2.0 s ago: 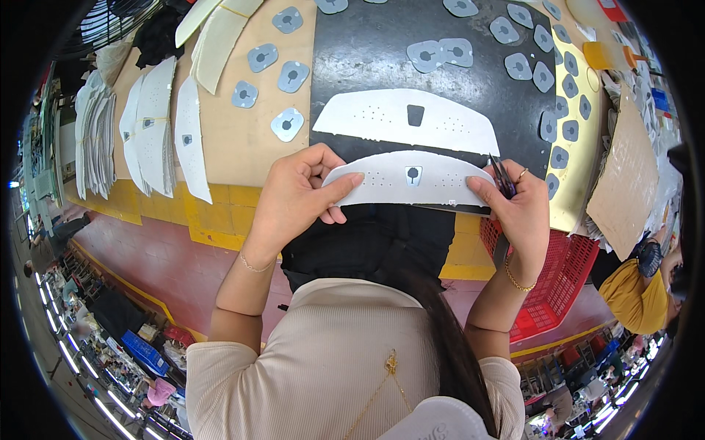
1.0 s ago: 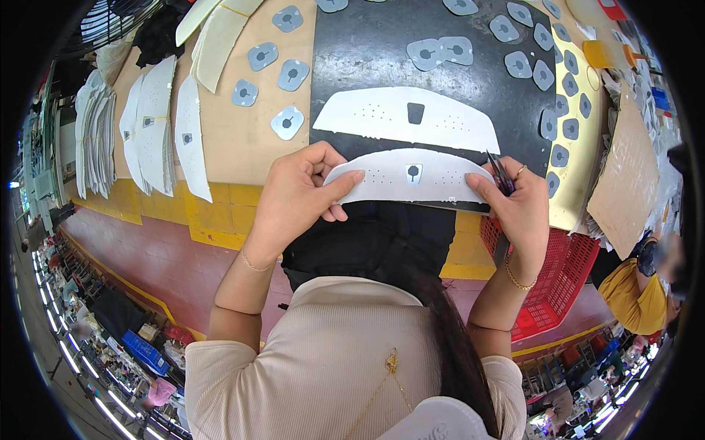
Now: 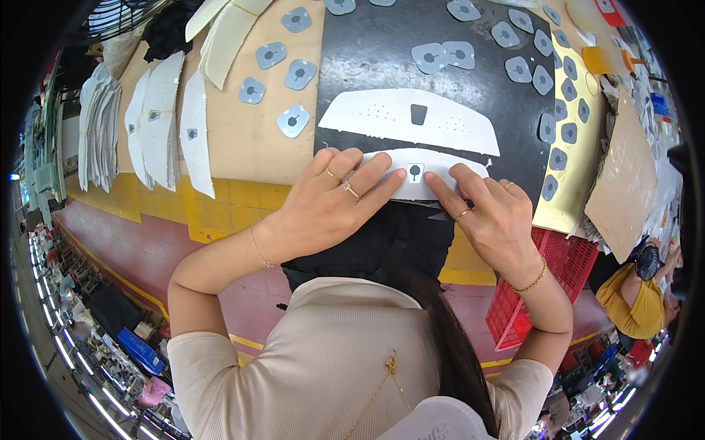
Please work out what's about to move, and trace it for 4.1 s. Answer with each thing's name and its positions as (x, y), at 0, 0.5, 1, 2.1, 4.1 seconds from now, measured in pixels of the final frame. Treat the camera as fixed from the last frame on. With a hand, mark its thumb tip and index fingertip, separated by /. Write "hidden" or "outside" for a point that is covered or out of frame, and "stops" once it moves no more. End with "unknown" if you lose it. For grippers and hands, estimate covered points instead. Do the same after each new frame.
white perforated curved panel: (425, 167) (427, 166) (428, 163) (406, 186) (192, 144)
grey patch with dark keyhole logo: (415, 173) (415, 173) (415, 173) (418, 180) (192, 137)
purple-handled thread snips: (443, 212) (442, 221) (451, 233) (467, 190) (509, 145)
left hand: (365, 195)/(392, 173) (374, 200)/(392, 176) (375, 209)/(402, 188) (398, 186)/(402, 158) (254, 140)/(236, 121)
right hand: (460, 200)/(434, 175) (463, 204)/(440, 179) (464, 209)/(430, 193) (438, 182)/(439, 151) (482, 143)/(491, 121)

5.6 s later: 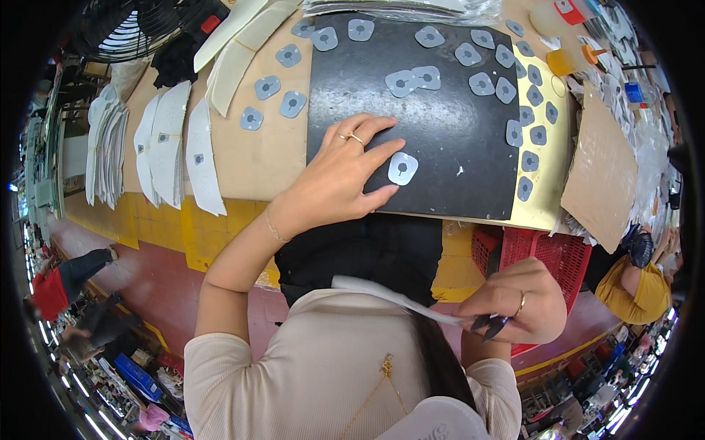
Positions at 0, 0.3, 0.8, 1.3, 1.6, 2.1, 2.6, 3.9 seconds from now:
white perforated curved panel: (397, 298) (421, 290) (404, 235) (392, 176) (391, 176) (390, 175) (391, 175) (409, 170)
purple-handled thread snips: (490, 324) (475, 332) (500, 243) (486, 182) (484, 183) (483, 181) (482, 181) (428, 208)
left hand: (389, 183)/(401, 147) (390, 191)/(395, 156) (363, 236)/(364, 228) (351, 167)/(341, 176) (352, 166)/(342, 176) (353, 166)/(342, 176) (353, 166)/(342, 176) (360, 189)/(391, 173)
right hand: (467, 330)/(461, 311) (459, 335)/(452, 321) (468, 247)/(469, 232) (456, 181)/(467, 185) (454, 181)/(467, 186) (453, 180)/(465, 185) (454, 181)/(466, 185) (443, 201)/(422, 176)

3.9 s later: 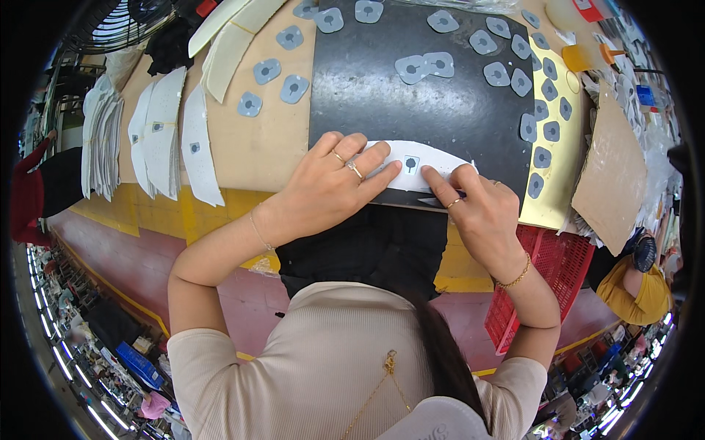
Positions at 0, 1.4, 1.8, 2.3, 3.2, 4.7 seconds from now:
white perforated curved panel: (419, 162) (417, 175) (291, 122) (193, 145) stops
white perforated curved panel: hidden hidden hidden hidden (431, 18) (404, 230)
grey patch with dark keyhole logo: (411, 164) (417, 169) (282, 128) (190, 135) stops
purple-handled thread snips: (436, 202) (461, 217) (496, 203) (451, 175) (514, 163) (477, 232)
left hand: (365, 180)/(399, 164) (390, 166)/(394, 142) (266, 148)/(260, 133) (324, 29)/(319, 8) outside (406, 209)/(419, 202)
right hand: (453, 195)/(431, 168) (459, 209)/(426, 168) (488, 192)/(473, 147) (439, 164)/(434, 142) (497, 141)/(479, 123) (455, 253)/(499, 215)

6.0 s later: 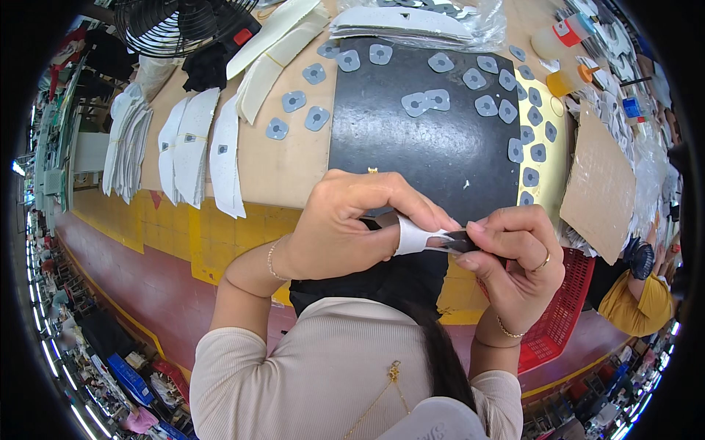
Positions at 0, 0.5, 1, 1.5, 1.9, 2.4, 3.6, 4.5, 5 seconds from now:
white perforated curved panel: (413, 236) (415, 238) (415, 240) (415, 241) (419, 238) (438, 210) (422, 233) (425, 229) (427, 225)
purple-handled thread snips: (459, 241) (461, 243) (454, 245) (451, 245) (531, 241) (507, 235) (461, 245) (466, 247) (461, 243)
left hand: (417, 227)/(431, 227) (421, 233)/(437, 230) (407, 230)/(439, 229) (403, 234)/(434, 230) (422, 240)/(434, 226) (401, 205)/(396, 185) (428, 274)/(440, 247) (434, 271)/(449, 244) (437, 264)/(450, 241)
right hand: (448, 259)/(470, 234) (452, 260)/(474, 236) (449, 257)/(469, 242) (446, 259)/(466, 244) (488, 261)/(515, 227) (454, 229)/(469, 236) (451, 274)/(477, 239) (458, 265)/(479, 239) (455, 258)/(477, 234)

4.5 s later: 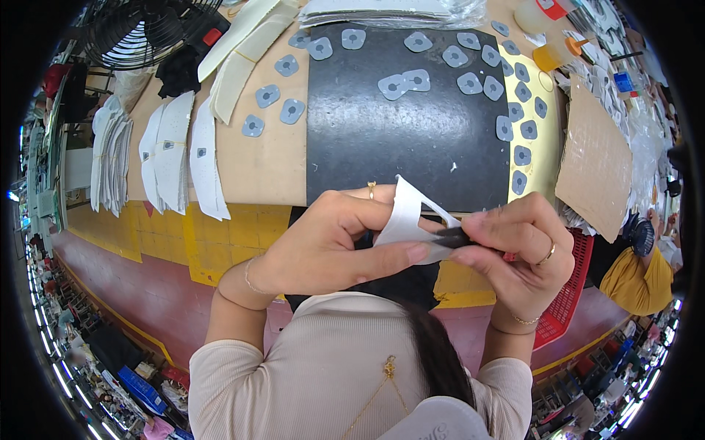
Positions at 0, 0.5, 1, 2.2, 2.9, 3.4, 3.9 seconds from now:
white perforated curved panel: (408, 220) (409, 215) (409, 215) (393, 179) (416, 183) (435, 240) (379, 313)
grey patch with dark keyhole logo: (392, 87) (392, 87) (392, 87) (392, 87) (392, 87) (387, 92) (405, 146)
purple-handled thread snips: (453, 236) (447, 233) (445, 236) (461, 193) (469, 239) (482, 276) (440, 337)
left hand: (420, 264)/(435, 234) (422, 257)/(435, 231) (424, 258)/(434, 232) (411, 213)/(436, 178) (358, 169)/(392, 186) (389, 99)/(383, 81) (394, 153)/(412, 131)
right hand: (445, 257)/(466, 228) (442, 250)/(464, 223) (442, 249)/(465, 226) (436, 204)/(470, 185) (433, 227)/(436, 204) (454, 278)/(450, 258) (428, 335)/(408, 322)

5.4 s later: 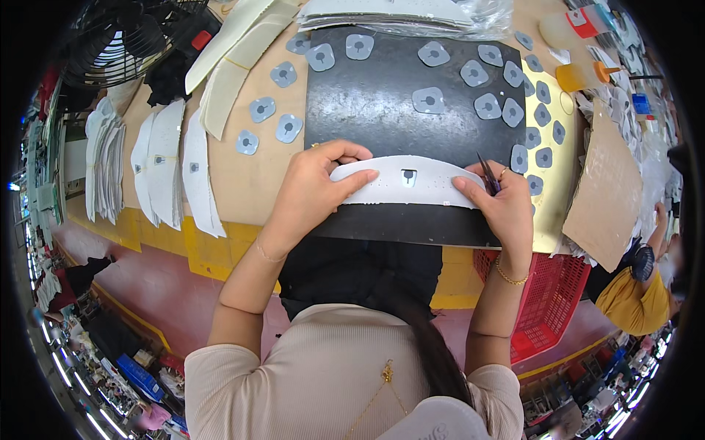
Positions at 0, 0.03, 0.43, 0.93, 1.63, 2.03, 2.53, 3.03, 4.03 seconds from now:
purple-handled thread snips: (489, 177) (489, 175) (488, 172) (486, 171) (488, 172) (467, 187) (479, 184) (480, 174) (479, 176)
right hand: (456, 179)/(467, 179) (456, 179)/(467, 178) (455, 176)/(466, 175) (455, 176)/(466, 175) (456, 178)/(466, 173) (439, 203)/(425, 178) (450, 202)/(446, 187) (450, 179)/(463, 173) (450, 179)/(462, 173)

